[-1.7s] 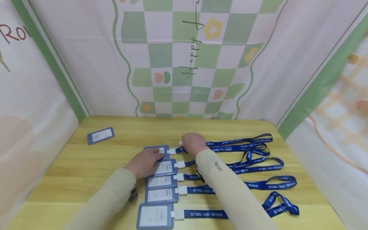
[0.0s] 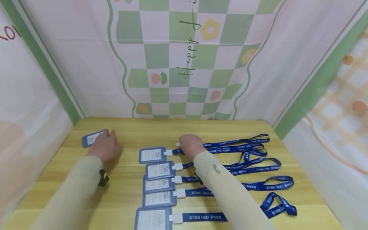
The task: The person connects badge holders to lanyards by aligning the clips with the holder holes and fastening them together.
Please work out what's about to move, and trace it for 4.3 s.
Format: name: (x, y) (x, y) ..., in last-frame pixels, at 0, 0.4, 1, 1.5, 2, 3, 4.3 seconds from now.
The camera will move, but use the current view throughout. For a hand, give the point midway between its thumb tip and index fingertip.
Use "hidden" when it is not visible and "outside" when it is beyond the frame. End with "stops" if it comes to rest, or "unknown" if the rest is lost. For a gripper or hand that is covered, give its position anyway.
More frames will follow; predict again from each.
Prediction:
blue badge holder with white card: (95, 138) (95, 138) (96, 138) (97, 138) (99, 139) (109, 139) (117, 142)
left hand: (125, 138) (122, 138) (122, 138) (122, 140) (124, 141) (132, 144) (136, 146)

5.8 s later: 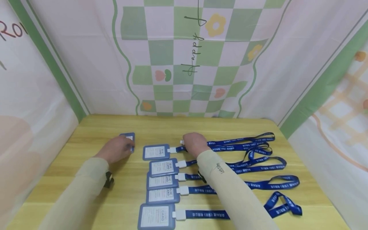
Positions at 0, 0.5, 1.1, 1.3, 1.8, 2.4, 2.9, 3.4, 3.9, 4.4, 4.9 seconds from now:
blue badge holder with white card: (127, 140) (123, 140) (123, 140) (123, 140) (127, 139) (128, 139) (130, 139) (133, 139) (136, 138) (140, 140) (143, 140)
left hand: (141, 148) (137, 146) (132, 145) (132, 145) (134, 147) (136, 145) (137, 147) (138, 148) (140, 146) (143, 147) (147, 145)

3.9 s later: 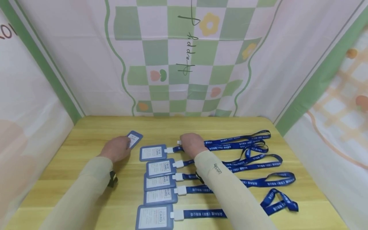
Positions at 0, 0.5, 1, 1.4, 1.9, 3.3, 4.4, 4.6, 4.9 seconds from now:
blue badge holder with white card: (133, 139) (136, 141) (139, 140) (140, 140) stops
left hand: (137, 147) (140, 148) (144, 146) (144, 145) (146, 143) stops

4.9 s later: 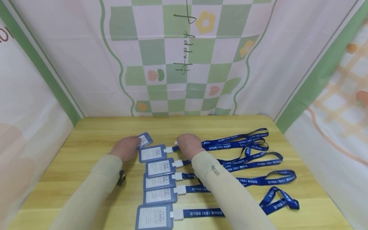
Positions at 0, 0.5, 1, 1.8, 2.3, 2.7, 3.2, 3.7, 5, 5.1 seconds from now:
blue badge holder with white card: (142, 141) (146, 140) (147, 140) (152, 140) (155, 141) (157, 141) stops
left hand: (147, 145) (150, 144) (152, 143) (158, 142) (161, 144) (164, 143) stops
right hand: (190, 146) (190, 147) (190, 146) (188, 144) (185, 143) (184, 142) (182, 143) (182, 143) stops

